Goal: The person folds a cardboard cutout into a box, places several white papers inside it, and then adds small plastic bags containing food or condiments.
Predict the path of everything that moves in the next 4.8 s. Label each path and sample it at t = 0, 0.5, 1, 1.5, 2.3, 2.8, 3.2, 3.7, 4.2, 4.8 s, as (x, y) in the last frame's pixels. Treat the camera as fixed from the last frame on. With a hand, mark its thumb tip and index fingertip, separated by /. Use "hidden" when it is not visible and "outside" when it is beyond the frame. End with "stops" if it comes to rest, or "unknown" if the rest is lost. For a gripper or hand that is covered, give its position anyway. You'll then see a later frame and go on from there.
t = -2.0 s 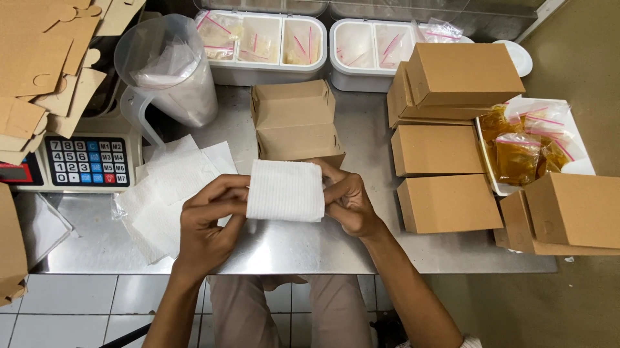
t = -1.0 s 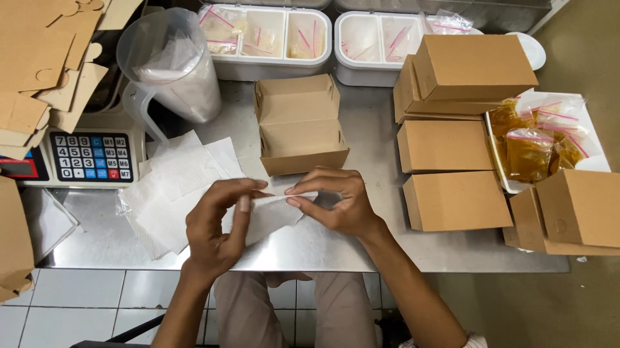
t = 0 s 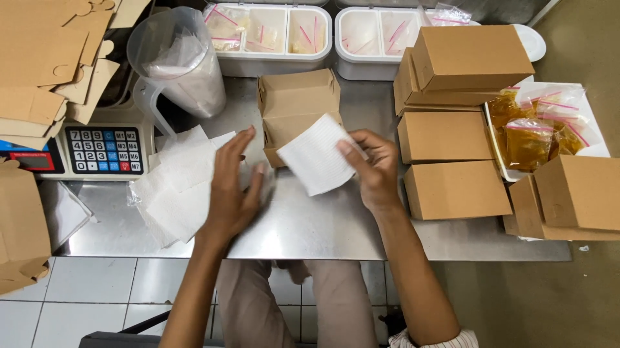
open brown cardboard box: (298, 111) (297, 123) (273, 123) (282, 125) (280, 130) (281, 131) (275, 136) stops
white paper napkin: (320, 155) (361, 131) (298, 146) (309, 152) (310, 152) (313, 151) (308, 152) (305, 147) (300, 162) (301, 162)
left hand: (256, 165)/(252, 133) (303, 192)/(308, 185) (307, 196)/(303, 196) (307, 198)/(310, 196) (303, 196)/(313, 198) (302, 202)/(318, 196) (301, 205)/(318, 201) (305, 205)/(315, 207) (295, 209)/(295, 211) (314, 208)/(305, 208)
right hand: (340, 143)/(335, 144) (377, 125)/(370, 127) (304, 123)/(300, 122) (322, 129)/(315, 123) (322, 123)/(316, 120) (331, 131)/(332, 133) (319, 126)/(318, 124) (325, 120)/(316, 109) (314, 148)/(322, 168) (316, 143)/(322, 161)

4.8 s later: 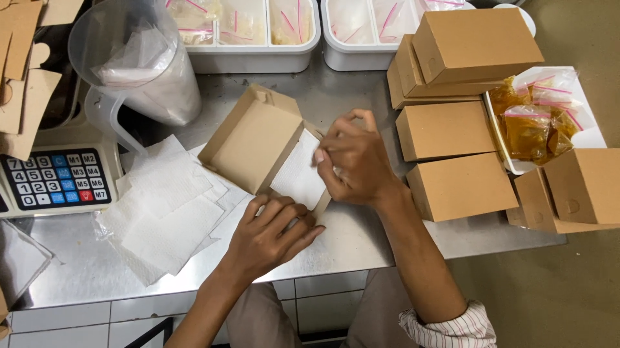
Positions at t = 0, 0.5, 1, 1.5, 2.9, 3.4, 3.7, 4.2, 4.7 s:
open brown cardboard box: (271, 155) (286, 162) (286, 162) (287, 163) (292, 147) (283, 138) (281, 139) (280, 139) (276, 143)
white paper napkin: (299, 173) (317, 183) (317, 181) (317, 181) (295, 188) (290, 185) stops
left hand: (319, 224)/(309, 225) (324, 234)/(321, 235) (336, 249)/(309, 213) (336, 246)/(308, 207) (280, 233)/(269, 208) (148, 201)/(127, 208) (139, 206)/(135, 207) (128, 201)/(125, 197) (117, 205)/(114, 202)
right hand: (316, 152)/(322, 170) (327, 150)/(321, 133) (329, 153)/(322, 135) (345, 168)/(326, 140) (331, 119)/(327, 103) (328, 126)/(328, 100) (325, 129)/(323, 102) (327, 129)/(325, 103) (321, 131)/(321, 102)

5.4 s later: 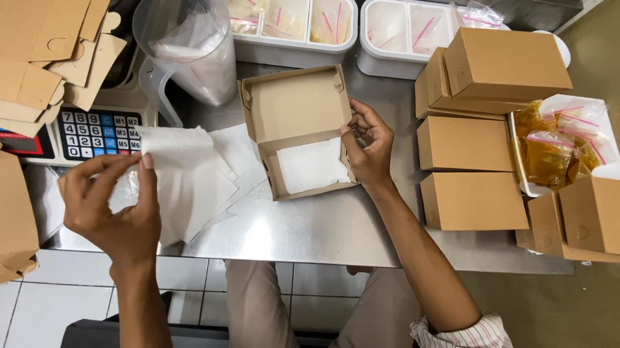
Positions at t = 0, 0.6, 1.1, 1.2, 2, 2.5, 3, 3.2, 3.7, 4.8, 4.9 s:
open brown cardboard box: (299, 133) (298, 134) (297, 131) (294, 131) (292, 135) (301, 130) (322, 139) (334, 157) (340, 182) (338, 176) (338, 177)
white paper napkin: (184, 174) (186, 163) (298, 158) (307, 163) (308, 168) (305, 161) (306, 159) (308, 165) (314, 173) stops
left hand: (140, 152)/(138, 156) (159, 145)/(147, 133) (297, 153)/(285, 115) (308, 160)/(303, 117) (286, 159)/(289, 140) (280, 182)/(243, 158) (259, 150)/(276, 134) (275, 136)/(293, 124) (311, 132)/(323, 130) (312, 144)/(320, 128) (309, 143)/(318, 130)
right hand: (343, 126)/(347, 100) (342, 128)/(345, 101) (341, 129)/(342, 102) (341, 130)/(341, 103) (341, 133)/(340, 102) (350, 132)/(356, 99) (385, 118)/(393, 83) (376, 125)/(362, 114) (337, 150)/(340, 124) (337, 136)/(332, 130) (336, 137)/(331, 131)

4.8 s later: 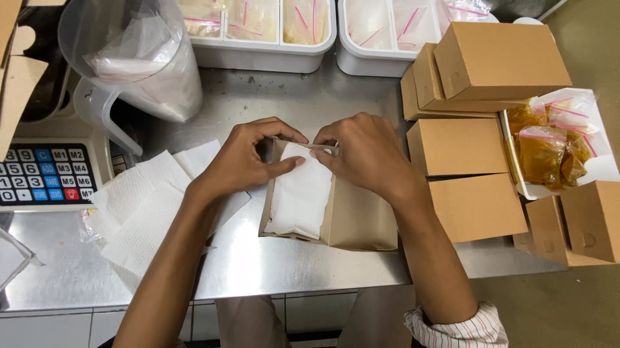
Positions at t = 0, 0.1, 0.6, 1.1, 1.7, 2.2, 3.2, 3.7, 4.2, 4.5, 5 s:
white paper napkin: (300, 191) (300, 192) (292, 193) (291, 197) (290, 189) (284, 190) (289, 198) stops
left hand: (297, 163)/(305, 144) (294, 162)/(303, 147) (290, 155)/(303, 142) (294, 149)/(302, 139) (291, 144)/(299, 137) (290, 143)/(298, 136) (272, 164)/(303, 146) (275, 163)/(303, 145) (274, 159)/(301, 143) (276, 161)/(301, 145) (280, 157)/(300, 146)
right hand: (324, 151)/(318, 144) (324, 152)/(317, 145) (305, 193)/(299, 193) (307, 188)/(299, 185) (301, 216)/(301, 211) (288, 210)/(291, 210) (298, 191)/(319, 206) (286, 210)/(293, 214) (287, 210)/(285, 195) (321, 158)/(307, 149) (292, 154)/(315, 174)

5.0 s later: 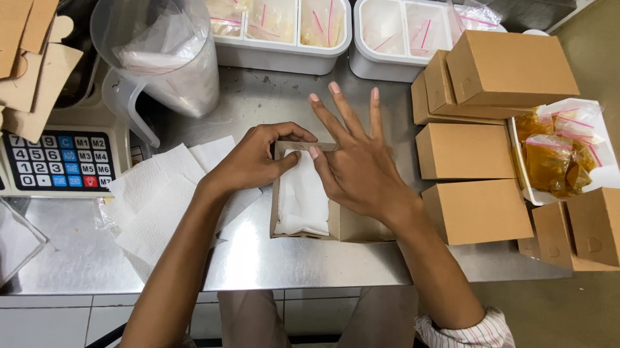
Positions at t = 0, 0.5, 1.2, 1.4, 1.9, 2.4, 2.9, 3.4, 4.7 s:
open brown cardboard box: (334, 193) (335, 195) (331, 194) (332, 194) (333, 196) (335, 195) (334, 187) (299, 126) (300, 112)
white paper napkin: (302, 193) (303, 194) (299, 194) (299, 194) (301, 195) (297, 193) (303, 187) (286, 146) (300, 140)
left hand: (295, 155)/(314, 145) (307, 131)/(305, 155) (301, 133)/(290, 157) (299, 134)/(289, 157) (308, 145)/(319, 142) (304, 146)/(318, 140) (303, 138)/(315, 136) (238, 109)/(244, 103) (267, 119)/(220, 62)
right hand: (308, 151)/(327, 172) (298, 163)/(317, 181) (311, 184)/(294, 184) (310, 192)/(290, 193) (316, 186)/(305, 198) (309, 208)/(297, 217) (326, 174)/(302, 181) (354, 135)/(329, 140) (333, 117)/(319, 113)

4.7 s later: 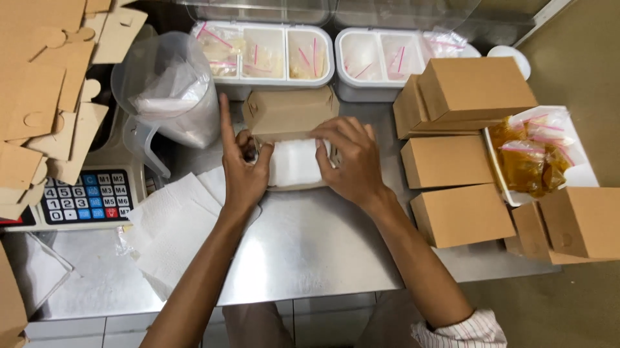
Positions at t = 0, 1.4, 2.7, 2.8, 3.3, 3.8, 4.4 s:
small zip bag of pale food: (217, 43) (279, 69) (323, 161) (326, 166) stops
small zip bag of pale food: (306, 59) (306, 59) (306, 59) (306, 59) (306, 52) (306, 43) (302, 134)
left hand: (264, 147)/(220, 101) (266, 148)/(244, 111) stops
right hand: (321, 141)/(309, 139) (293, 70)/(285, 38) (314, 128)/(322, 98) (310, 98)/(309, 78) (301, 60)/(311, 54) (305, 36)/(301, 37) (312, 135)/(299, 121)

